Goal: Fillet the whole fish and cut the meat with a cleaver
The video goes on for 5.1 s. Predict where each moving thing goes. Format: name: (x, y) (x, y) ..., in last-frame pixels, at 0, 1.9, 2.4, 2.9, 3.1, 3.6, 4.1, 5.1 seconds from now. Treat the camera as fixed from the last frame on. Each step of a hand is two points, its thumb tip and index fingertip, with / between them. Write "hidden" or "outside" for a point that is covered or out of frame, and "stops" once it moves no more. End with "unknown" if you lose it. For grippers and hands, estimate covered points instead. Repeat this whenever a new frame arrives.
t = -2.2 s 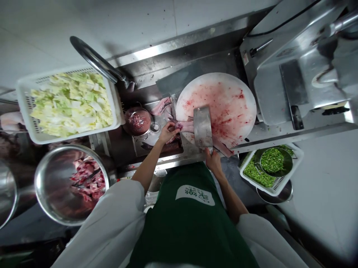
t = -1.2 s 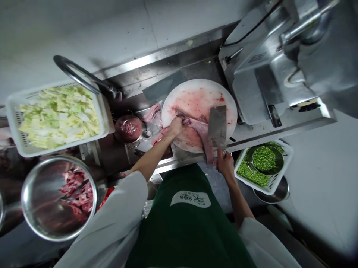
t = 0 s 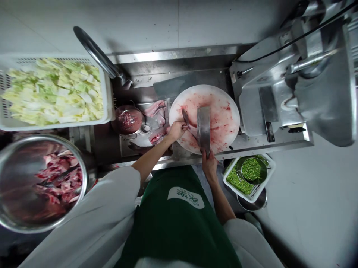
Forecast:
steel cleaver: (204, 130) hidden (197, 137) (184, 123) (184, 122) (186, 127) (183, 125) (181, 128)
long pink fish piece: (192, 132) (182, 135) (183, 135) (181, 136) (180, 137) (181, 140) (180, 137) (177, 138)
dark fish tail: (185, 116) (174, 123) (176, 124) hidden hidden hidden hidden hidden
left hand: (186, 128)/(187, 129) (178, 133)/(180, 134) (180, 138)/(177, 137) (176, 136)/(176, 138) (176, 136)/(176, 138) (177, 138)/(178, 141) (178, 140)/(172, 144) (176, 139)/(174, 144)

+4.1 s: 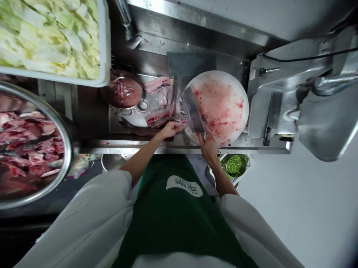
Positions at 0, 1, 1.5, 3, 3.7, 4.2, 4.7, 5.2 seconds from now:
steel cleaver: (193, 112) (190, 115) (194, 107) (189, 107) (187, 115) (195, 128) (179, 110) (208, 124)
long pink fish piece: (187, 124) (185, 124) (187, 123) (185, 120) (196, 123) (198, 123) (195, 121) (196, 128)
dark fish tail: hidden hidden (185, 108) hidden hidden (193, 106) (194, 105) (194, 114)
left hand: (185, 127)/(176, 130) (184, 126)/(179, 130) (183, 124)/(179, 127) (181, 119)/(176, 122) (179, 117)/(176, 121) (179, 122)/(178, 125) (177, 120)/(180, 122) (149, 100)/(150, 103)
right hand: (199, 134)/(202, 135) (197, 137)/(200, 139) (197, 125)/(199, 122) (194, 128)/(197, 125) (191, 134)/(194, 130) (202, 146)/(204, 146) (190, 126)/(192, 123) (212, 142)/(213, 142)

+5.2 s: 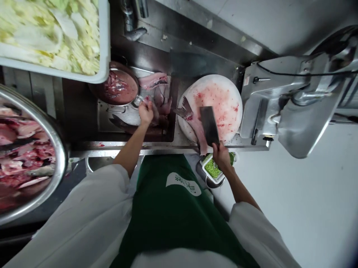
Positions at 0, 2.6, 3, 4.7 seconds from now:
steel cleaver: (209, 127) (213, 114) (209, 113) (214, 116)
long pink fish piece: (198, 130) (186, 119) (187, 114) (172, 117)
gray-skinned fish fillet: (153, 112) (160, 112) stops
left hand: (151, 100)/(151, 103) (187, 116)/(184, 124) (155, 113)/(165, 118) (154, 108)/(153, 110)
right hand: (213, 144)/(213, 144) (209, 133)/(207, 130) (204, 132)/(205, 129) (210, 126)/(210, 126)

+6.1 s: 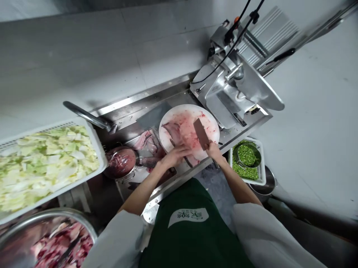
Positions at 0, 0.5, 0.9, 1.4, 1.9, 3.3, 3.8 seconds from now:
steel cleaver: (201, 134) (179, 124) (174, 122) (177, 115) hidden (193, 124) (186, 106)
left hand: (184, 156)/(188, 155) (176, 164)/(180, 159) (179, 160)/(179, 164) (182, 156)/(180, 162) (173, 158)/(171, 163) (185, 153)/(183, 154) (165, 158)/(163, 163)
right hand: (206, 145)/(206, 144) (188, 134)/(190, 132) (182, 133)/(182, 130) (186, 125)/(186, 123) unknown

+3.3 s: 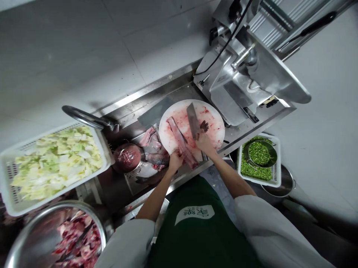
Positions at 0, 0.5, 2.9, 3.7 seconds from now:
steel cleaver: (194, 122) (185, 103) (180, 120) (239, 125)
left hand: (185, 153)/(183, 154) (164, 158)/(163, 162) (178, 141)/(181, 141) (211, 129)/(208, 123)
right hand: (197, 136)/(197, 132) (186, 133)/(189, 126) (185, 132)/(186, 127) (236, 137)/(241, 138)

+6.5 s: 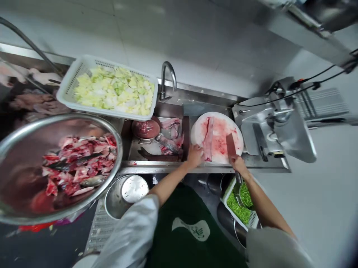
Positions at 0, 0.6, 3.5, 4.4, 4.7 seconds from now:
steel cleaver: hidden (231, 149) (233, 148) (246, 151) (261, 156)
long pink fish piece: (209, 138) (195, 129) (169, 127) stops
gray-skinned fish fillet: (168, 144) (168, 144) (173, 145) (217, 126) (219, 141)
left hand: (201, 155)/(201, 152) (190, 136)/(187, 126) (176, 146)/(175, 145) (211, 131)/(215, 131) (211, 149)/(213, 144)

